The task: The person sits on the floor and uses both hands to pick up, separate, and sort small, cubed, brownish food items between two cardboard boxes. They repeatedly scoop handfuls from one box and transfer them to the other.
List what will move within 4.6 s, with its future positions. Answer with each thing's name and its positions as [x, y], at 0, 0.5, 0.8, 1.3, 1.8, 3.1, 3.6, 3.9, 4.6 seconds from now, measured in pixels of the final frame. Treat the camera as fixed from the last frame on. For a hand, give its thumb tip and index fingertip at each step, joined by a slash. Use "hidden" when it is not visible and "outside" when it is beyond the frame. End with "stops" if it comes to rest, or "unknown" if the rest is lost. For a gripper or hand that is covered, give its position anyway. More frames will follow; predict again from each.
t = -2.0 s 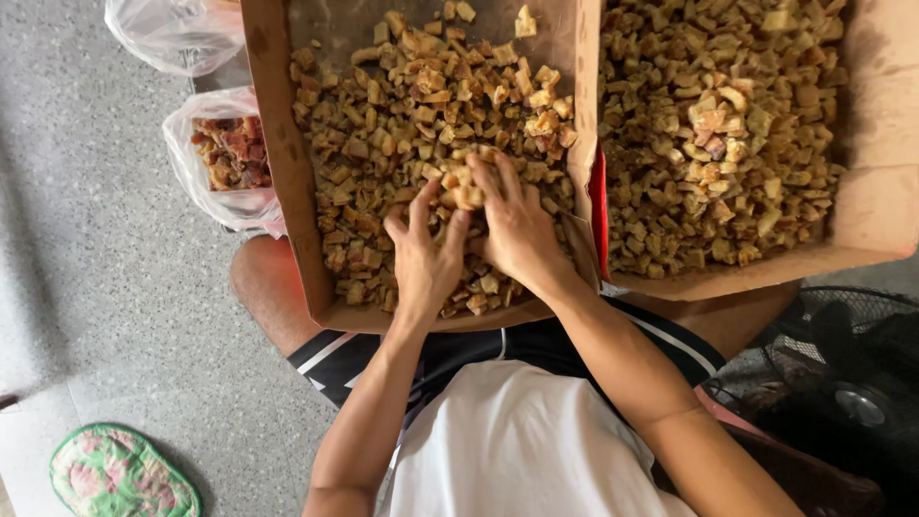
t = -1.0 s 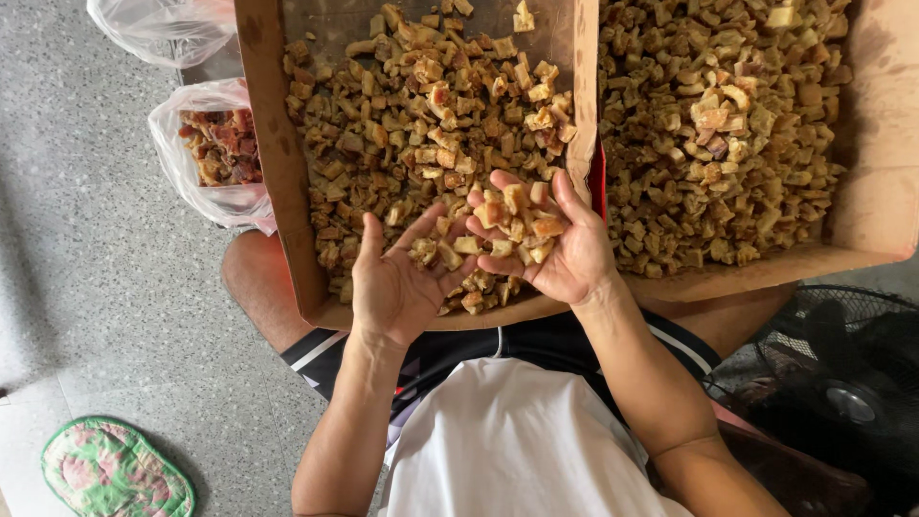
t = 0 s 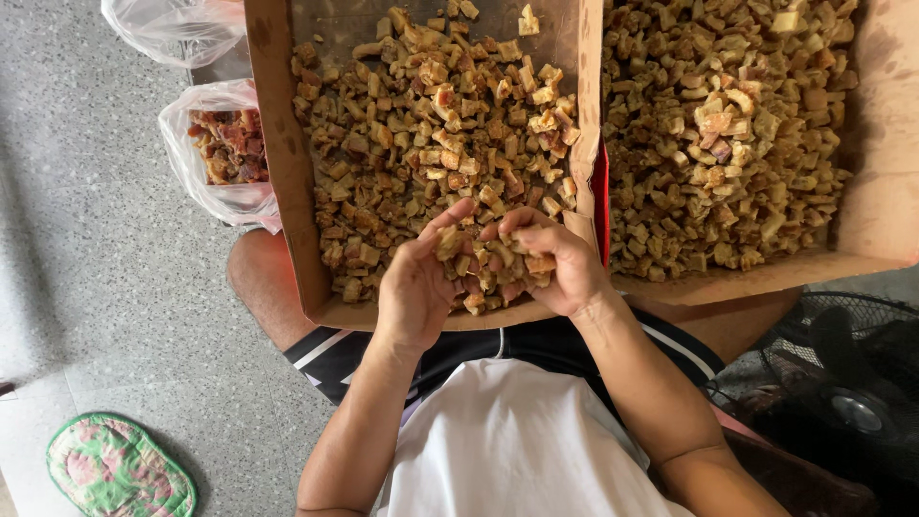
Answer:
handful of brown food cubes: [495, 258] [485, 241] [483, 250] [480, 260] [523, 265] [492, 255] [510, 253] [494, 259] [488, 266]
left hand: [424, 232]/[467, 205] [453, 238]/[474, 222] [476, 263]/[475, 230] [474, 268]/[473, 246] [442, 250]/[478, 232] [460, 257]/[475, 239] [452, 251]/[479, 244] [460, 254]/[479, 243] [465, 271]/[466, 260]
right hand: [530, 231]/[512, 229] [495, 244]/[485, 234] [498, 252]/[485, 246] [492, 264]/[484, 252] [570, 235]/[536, 240] [508, 255]/[500, 242] [532, 252]/[520, 234] [497, 270]/[492, 243] [483, 285]/[483, 248]

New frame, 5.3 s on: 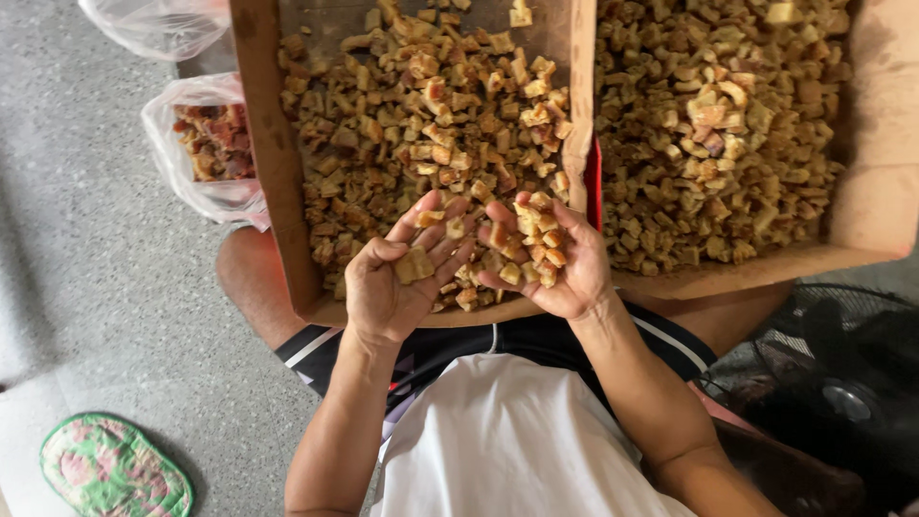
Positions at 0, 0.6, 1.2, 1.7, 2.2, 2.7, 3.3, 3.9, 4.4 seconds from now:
handful of brown food cubes: [517, 244] [515, 242] [539, 224] hidden hidden hidden hidden hidden hidden
handful of brown food cubes: hidden hidden hidden hidden [393, 124] [455, 206] [500, 226] [506, 231] [494, 233]
left hand: [399, 242]/[434, 198] [454, 246]/[482, 234] [426, 249]/[452, 215] [430, 206]/[395, 153] [387, 158]/[366, 129] [364, 190]/[404, 168] [390, 216]/[427, 196] [389, 226]/[436, 195] [400, 231]/[435, 194]
right hand: [559, 201]/[524, 194] [559, 198]/[517, 191] [576, 183]/[542, 184] [669, 130]/[743, 63] [435, 179]/[413, 105] [528, 156]/[483, 160] [553, 167]/[496, 158] [546, 187]/[499, 167] [533, 196]/[485, 176]

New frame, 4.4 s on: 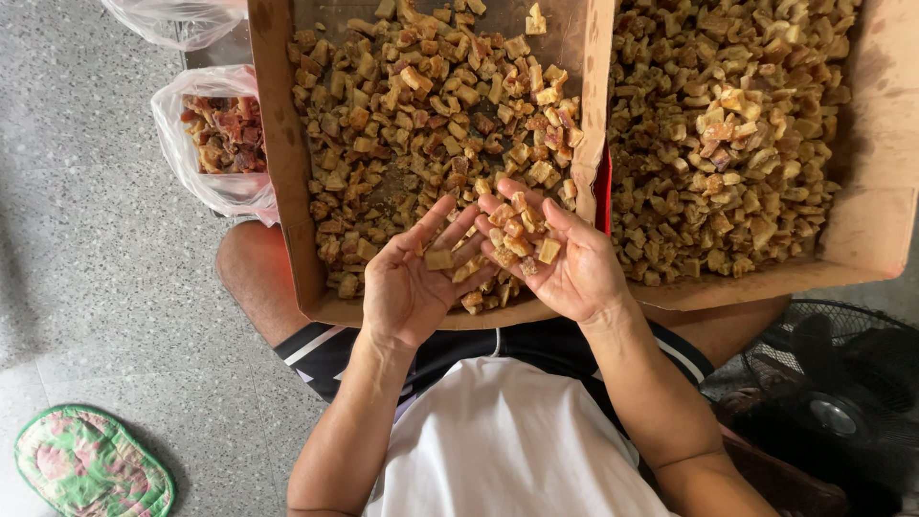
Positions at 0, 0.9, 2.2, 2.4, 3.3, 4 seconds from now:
handful of brown food cubes: hidden hidden [389, 250] [408, 250] [509, 246] [466, 241]
left hand: [417, 231]/[451, 196] [403, 224]/[455, 203] [362, 211]/[385, 208] [380, 208]/[403, 201] [436, 216]/[467, 199] [462, 266]/[447, 188]
right hand: [552, 201]/[504, 180] [576, 191]/[502, 185] [416, 179]/[419, 146] [456, 184]/[469, 177] [558, 179]/[490, 175] [468, 268]/[468, 225]

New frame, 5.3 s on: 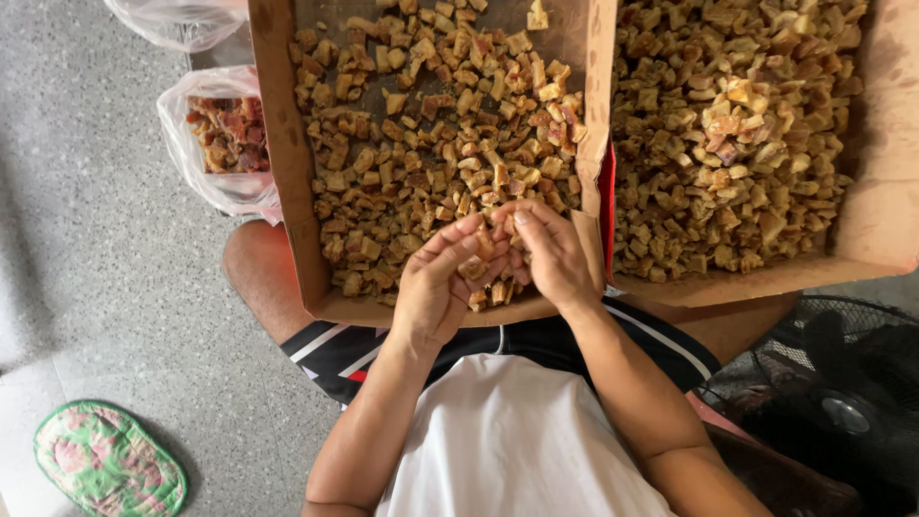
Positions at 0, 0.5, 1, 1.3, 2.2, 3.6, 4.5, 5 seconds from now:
handful of brown food cubes: [482, 253] [470, 244] [491, 256] [485, 259] [503, 264] hidden hidden hidden
handful of brown food cubes: hidden hidden hidden hidden hidden [447, 207] [514, 230] [522, 233]
left hand: [466, 240]/[476, 221] [453, 233]/[460, 209] [468, 250]/[475, 240] [444, 231]/[471, 225] [498, 263]/[485, 241] [370, 176]/[413, 163] [400, 219]/[455, 202] [405, 213]/[462, 204]
right hand: [523, 216]/[496, 220] [475, 264]/[480, 234] [498, 258]/[490, 244] [521, 238]/[486, 217] [538, 206]/[480, 204] [503, 192]/[477, 174] [576, 176]/[517, 163] [559, 193]/[509, 172]

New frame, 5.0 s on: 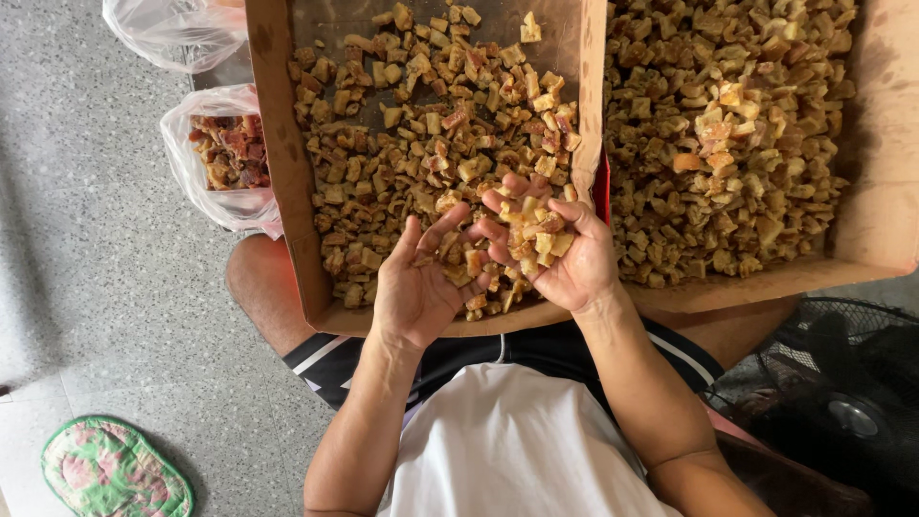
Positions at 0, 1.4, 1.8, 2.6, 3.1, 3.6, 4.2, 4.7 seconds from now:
handful of brown food cubes: [524, 237] [502, 259] [514, 273] [502, 285] [483, 280] [468, 267] [494, 266] [715, 181]
left hand: [407, 218]/[464, 208] [489, 261]/[493, 226] [459, 244]/[463, 254] [435, 260]/[477, 255] [440, 242]/[480, 246] [445, 234]/[481, 239] [500, 280]/[500, 261] [450, 258]/[424, 216]
right hand: [560, 197]/[510, 177] [533, 200]/[470, 220] [548, 219]/[493, 221] [580, 218]/[519, 216] [528, 251]/[497, 235] [493, 250]/[479, 235] [511, 227]/[486, 231] [735, 153]/[718, 163]

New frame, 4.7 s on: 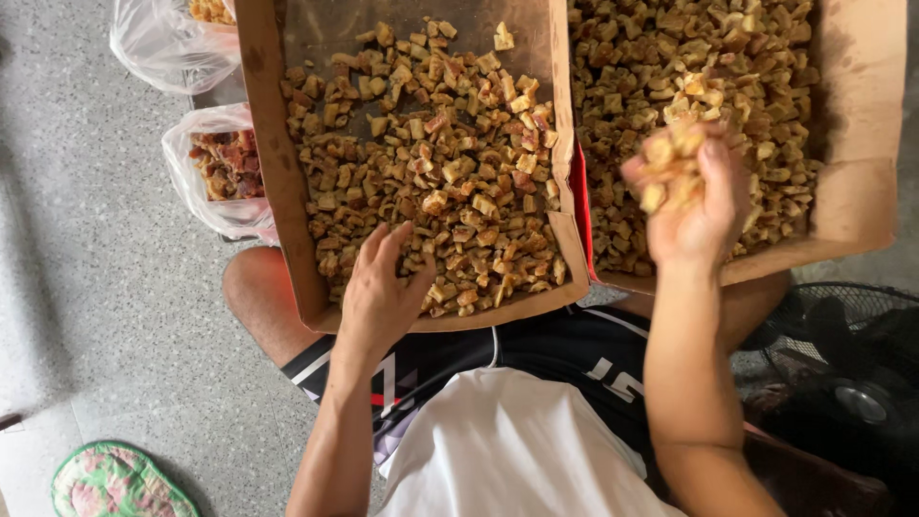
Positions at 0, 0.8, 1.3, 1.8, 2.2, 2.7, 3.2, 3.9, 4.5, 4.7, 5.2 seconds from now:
handful of brown food cubes: hidden [438, 169] [453, 230] [471, 245] [472, 250] [439, 253] [466, 252] [460, 242] [481, 247] [477, 254] [484, 243]
left hand: [430, 260]/[403, 220] [419, 155]/[407, 142] [368, 219]/[408, 205] [371, 232]/[420, 215] [374, 230]/[417, 209] [371, 240]/[382, 212] [445, 257]/[449, 239] [433, 239]/[434, 226] [402, 229]/[436, 207] [389, 230]/[434, 212] [481, 268]/[472, 237]
right hand: [691, 139]/[676, 150] [450, 212]/[439, 143] [536, 171]/[481, 176] [543, 183]/[483, 184] [547, 187]/[487, 193] [471, 261]/[463, 251] [467, 269]/[470, 249] [458, 250]/[457, 232] [537, 181]/[462, 188] [543, 178]/[466, 188] [535, 183]/[465, 190]

